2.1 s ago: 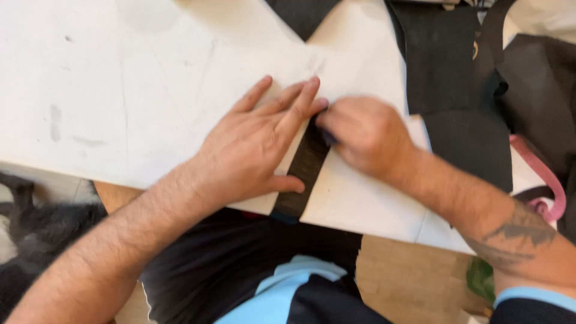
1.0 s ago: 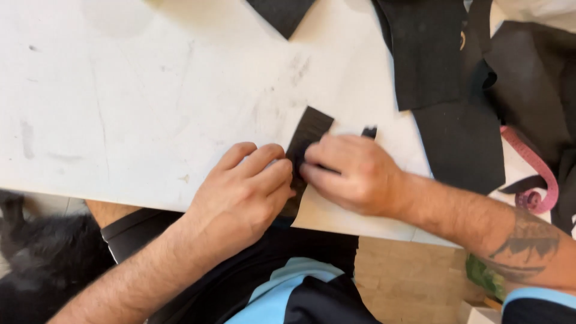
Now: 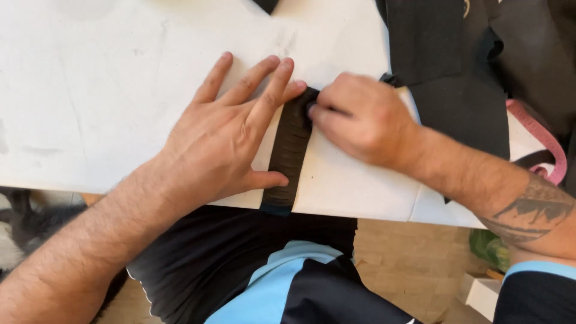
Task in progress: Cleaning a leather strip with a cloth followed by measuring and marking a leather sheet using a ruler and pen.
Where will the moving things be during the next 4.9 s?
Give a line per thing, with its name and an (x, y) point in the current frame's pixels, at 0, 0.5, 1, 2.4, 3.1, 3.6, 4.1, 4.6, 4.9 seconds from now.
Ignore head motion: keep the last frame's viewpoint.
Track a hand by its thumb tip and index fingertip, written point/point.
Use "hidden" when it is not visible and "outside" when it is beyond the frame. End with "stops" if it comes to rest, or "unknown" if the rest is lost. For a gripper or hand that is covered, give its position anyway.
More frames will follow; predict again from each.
long black leather strip: (291, 151) (282, 158) (283, 154) (289, 164) (292, 152) (293, 154) (295, 150) (282, 163) (285, 165)
small dark cloth: (315, 110) (296, 147) (290, 110) (303, 115) (334, 77) (308, 121) (329, 61) (286, 141) (284, 143)
left hand: (281, 186)/(288, 67) (282, 193)/(289, 67) (279, 183)/(289, 62) (283, 192)/(288, 74) (282, 191)/(292, 69) (288, 183)/(279, 155) (286, 184)/(278, 157) (280, 190)/(283, 62) (281, 192)/(285, 68)
right hand: (310, 108)/(325, 113) (288, 159)/(287, 151) (287, 124)/(296, 127) (296, 108)/(303, 115) (334, 69)/(340, 80) (302, 123)/(302, 123) (315, 53)/(320, 53) (279, 145)/(289, 147) (283, 155)/(289, 151)

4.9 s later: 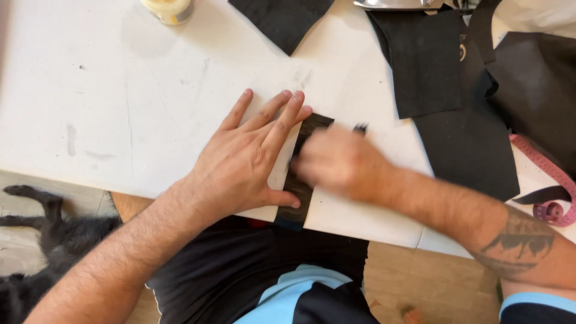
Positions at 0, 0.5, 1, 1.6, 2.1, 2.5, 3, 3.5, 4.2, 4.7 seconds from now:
long black leather strip: (297, 183) (304, 174) (298, 185) (302, 175) (299, 178) (297, 188) (298, 179) (285, 181) (294, 182) (294, 174)
small dark cloth: (297, 162) (321, 127) (312, 154) (330, 134) (316, 146) (300, 155) (316, 143) (283, 181) (300, 159) (306, 152)
left hand: (292, 209)/(300, 100) (294, 207)/(300, 101) (293, 207)/(293, 161) (296, 209)/(294, 147) (292, 211)/(302, 111) (294, 210)/(305, 113) (294, 210)/(301, 109) (286, 213)/(298, 97) stops
right hand: (296, 172)/(301, 169) (309, 116)/(326, 121) (311, 151)/(312, 146) (316, 128)/(317, 122) (303, 134)/(313, 137) (297, 167)/(300, 171) (301, 135)/(313, 133) (273, 181)/(289, 186) (294, 155)/(303, 161) (304, 153)/(305, 149)

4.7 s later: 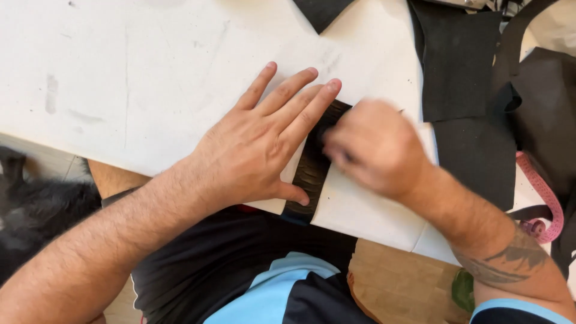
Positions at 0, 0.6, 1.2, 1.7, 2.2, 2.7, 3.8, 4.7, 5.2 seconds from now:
long black leather strip: (312, 167) (320, 163) (317, 163) (304, 163) (315, 170) (334, 148) (334, 130) (340, 123) (331, 142)
small dark cloth: (328, 144) (357, 101) (376, 107) (307, 176) (333, 126) (444, 143) (338, 155) (312, 162) (335, 130)
left hand: (301, 206)/(333, 85) (302, 205)/(334, 85) (303, 207)/(331, 86) (301, 206)/(329, 90) (304, 209)/(328, 93) (318, 169)/(353, 53) (313, 192)/(363, 77) (310, 197)/(360, 78) (315, 192)/(359, 76)
right hand: (326, 145)/(327, 140) (344, 90)/(356, 93) (360, 92)/(364, 94) (297, 174)/(308, 174) (323, 117)/(341, 117) (442, 132)/(435, 124) (331, 155)/(340, 143) (310, 161)/(328, 172) (339, 122)/(352, 135)

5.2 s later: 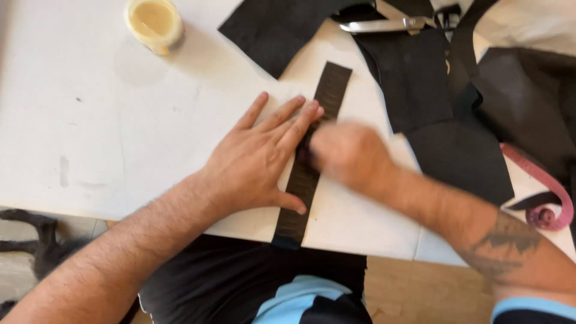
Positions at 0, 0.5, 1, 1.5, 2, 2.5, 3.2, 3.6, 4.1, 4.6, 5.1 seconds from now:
long black leather strip: (306, 167) (309, 160) (302, 144) (303, 166) (311, 150) (316, 150) (306, 147) (313, 145) (312, 141) (312, 141) (303, 157)
small dark cloth: (308, 155) (320, 134) (294, 173) (304, 154) (401, 107) (345, 127) (299, 187) (328, 181) (296, 176) (285, 191) (311, 155)
left hand: (302, 214)/(316, 106) (303, 214)/(315, 105) (298, 212)/(308, 94) (301, 216)/(312, 106) (308, 200)/(319, 92) (305, 213)/(310, 105) (304, 219)/(311, 107) (304, 219)/(303, 103) (298, 225)/(308, 109) (295, 226)/(307, 110) (298, 227)/(304, 113)
right hand: (310, 147)/(325, 156) (324, 126)/(339, 140) (295, 176)/(315, 183) (308, 147)/(320, 158) (393, 94)/(400, 99) (338, 123)/(340, 117) (297, 187)/(316, 191) (318, 182)/(324, 175) (298, 179)/(300, 172) (281, 185)/(305, 196) (303, 153)/(322, 154)

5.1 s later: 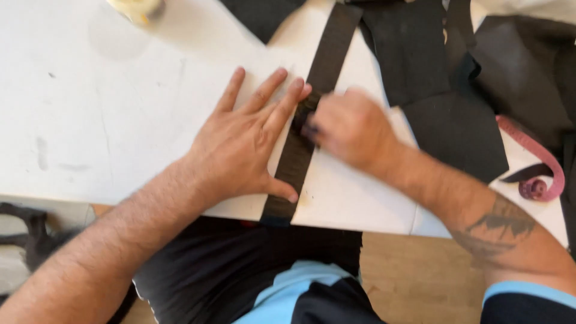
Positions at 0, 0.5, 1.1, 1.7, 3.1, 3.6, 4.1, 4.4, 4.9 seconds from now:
long black leather strip: (301, 131) (307, 115) (298, 120) (294, 122) (296, 124) (301, 120) (301, 117) (299, 137) (300, 115)
small dark cloth: (309, 129) (306, 149) (300, 169) (313, 101) (304, 46) (377, 59) (351, 103) (322, 110) (279, 165)
left hand: (296, 203)/(301, 84) (296, 210)/(297, 86) (288, 179)/(292, 52) (293, 178)/(286, 51) (293, 189)/(288, 52) (298, 177)/(283, 41) (292, 144)/(293, 74) (292, 190)/(297, 68) (287, 197)/(296, 74)
right hand: (301, 127)/(320, 128) (304, 152)/(322, 157) (297, 171)/(295, 165) (313, 100)/(308, 94) (304, 39)/(307, 36) (361, 33)/(363, 25) (364, 114)/(366, 76) (321, 110)/(323, 97) (282, 176)/(296, 173)

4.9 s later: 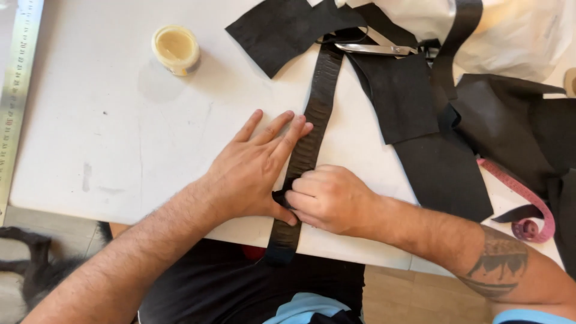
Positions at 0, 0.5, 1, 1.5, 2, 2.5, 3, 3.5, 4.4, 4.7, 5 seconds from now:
long black leather strip: (306, 153) (308, 152) (299, 162) (295, 172) (296, 165) (295, 165) (294, 169) (297, 156) (292, 159) stops
small dark cloth: (286, 196) (297, 203) (320, 136) (306, 159) (313, 140) (304, 145) (300, 146) (337, 153) (272, 209) (277, 194) (281, 194)
left hand: (292, 227)/(303, 120) (292, 228)/(304, 121) (298, 184)/(302, 98) (293, 218)/(299, 115) (288, 221)/(300, 116) (287, 219)/(299, 113) (285, 222)/(301, 116) (279, 210)/(293, 109) (274, 250)/(279, 142) stops
right hand: (288, 206)/(301, 203) (292, 207)/(313, 208) (317, 131)/(318, 122) (299, 160)/(311, 156) (304, 133)/(310, 130) (295, 134)/(305, 138) (304, 140)/(314, 151) (330, 144)/(329, 134) (269, 230)/(276, 224) (279, 205)/(278, 204) (283, 191)/(290, 194)

